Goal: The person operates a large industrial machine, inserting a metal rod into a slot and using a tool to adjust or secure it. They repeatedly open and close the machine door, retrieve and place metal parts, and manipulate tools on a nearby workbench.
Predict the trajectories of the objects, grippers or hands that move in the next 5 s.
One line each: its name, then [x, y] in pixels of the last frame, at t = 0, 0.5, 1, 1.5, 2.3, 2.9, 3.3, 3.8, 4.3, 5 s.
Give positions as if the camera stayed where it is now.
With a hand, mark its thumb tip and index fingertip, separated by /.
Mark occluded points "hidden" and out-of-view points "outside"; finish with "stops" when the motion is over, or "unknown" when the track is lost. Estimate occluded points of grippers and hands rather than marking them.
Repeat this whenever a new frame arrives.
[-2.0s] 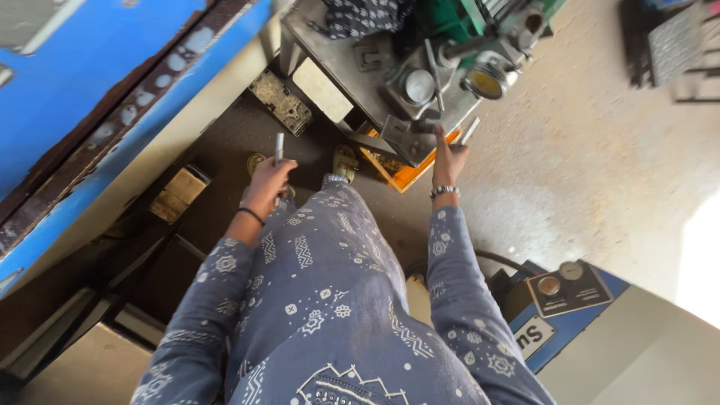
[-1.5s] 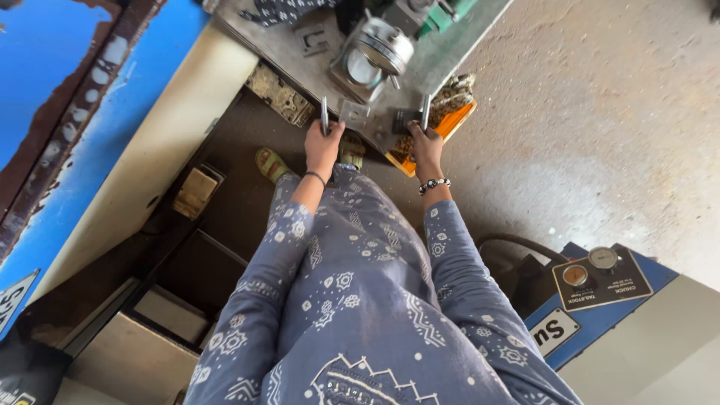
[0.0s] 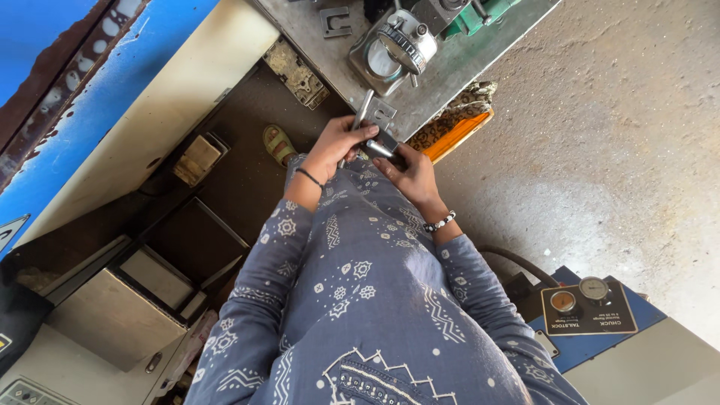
machined steel rod: [358, 121] [330, 108] [347, 107] [296, 47] [291, 69] [337, 120] [371, 145] [417, 159] [325, 94] [310, 33]
machined steel rod: [384, 151] [431, 158] [433, 156] [469, 159] [401, 143] [396, 162] [426, 189] [430, 197] [558, 253] [504, 237]
dark snap gauge: [380, 143] [361, 105] [412, 99] stops
silver U-shaped snap gauge: [335, 21] [335, 21] [335, 21] [335, 21] [317, 67] [369, 143] [399, 179] [436, 206] [349, 111] [329, 47]
left hand: [375, 128]/[372, 133] [347, 99]/[343, 107] [368, 112]/[364, 112] [336, 40]/[300, 55] [315, 69]/[303, 72] [355, 141]/[361, 127] [387, 172]/[397, 148] [427, 188]/[436, 182] [343, 95]/[344, 95] [320, 40]/[318, 33]
right hand: [378, 165]/[387, 158] [424, 163]/[419, 160] [432, 163]/[416, 155] [514, 150]/[490, 151] [387, 138]/[388, 126] [386, 158]/[381, 137] [412, 200]/[401, 174] [433, 221]/[407, 216] [563, 252]/[564, 235] [500, 231]/[491, 211]

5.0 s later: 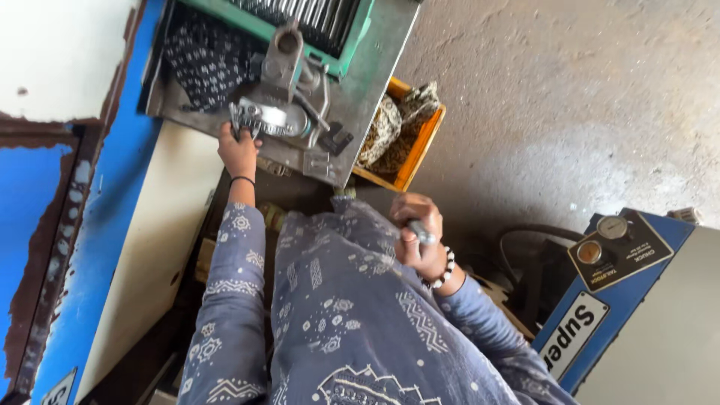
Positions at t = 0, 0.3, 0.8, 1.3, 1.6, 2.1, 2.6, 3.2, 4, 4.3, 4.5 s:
machined steel rod: [235, 126] [240, 129] [246, 199] [254, 221] [259, 202] [254, 211] [249, 216] [247, 219] [255, 215] [248, 225] [228, 231]
machined steel rod: [420, 232] [424, 252] [392, 190] [383, 208] [354, 106] outside outside hidden hidden hidden hidden
left hand: [245, 127]/[242, 123] [248, 131]/[241, 125] [252, 194]/[253, 198] [260, 220]/[260, 220] [265, 201]/[265, 202] [260, 209]/[263, 211] [257, 214]/[258, 214] [254, 215]/[256, 216] [262, 214]/[263, 211] [239, 219]/[245, 210] [216, 224]/[227, 212]
right hand: [409, 229]/[404, 213] [409, 246]/[407, 219] [367, 193]/[367, 164] [359, 207]/[355, 174] [361, 78]/[351, 89] outside outside [326, 27]/outside [331, 37]/outside [340, 126]/[339, 117] [277, 234]/[267, 219]

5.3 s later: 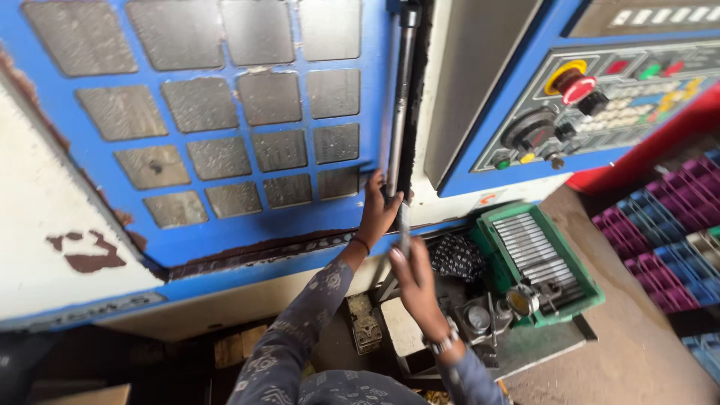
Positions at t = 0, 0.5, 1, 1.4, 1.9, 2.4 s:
machined steel rod: [405, 231] [348, 183] [351, 182] [348, 182] [340, 202] [355, 340]
left hand: [399, 197]/[383, 176] [401, 190]/[389, 179] [402, 190]/[391, 180] [398, 192]/[387, 178] [397, 211]/[384, 188] [445, 360]/[448, 347]
right hand: [394, 254]/[394, 250] [343, 192]/[341, 191] [344, 195]/[344, 194] [357, 191]/[371, 182] [340, 219]/[341, 220] [365, 346]/[362, 342]

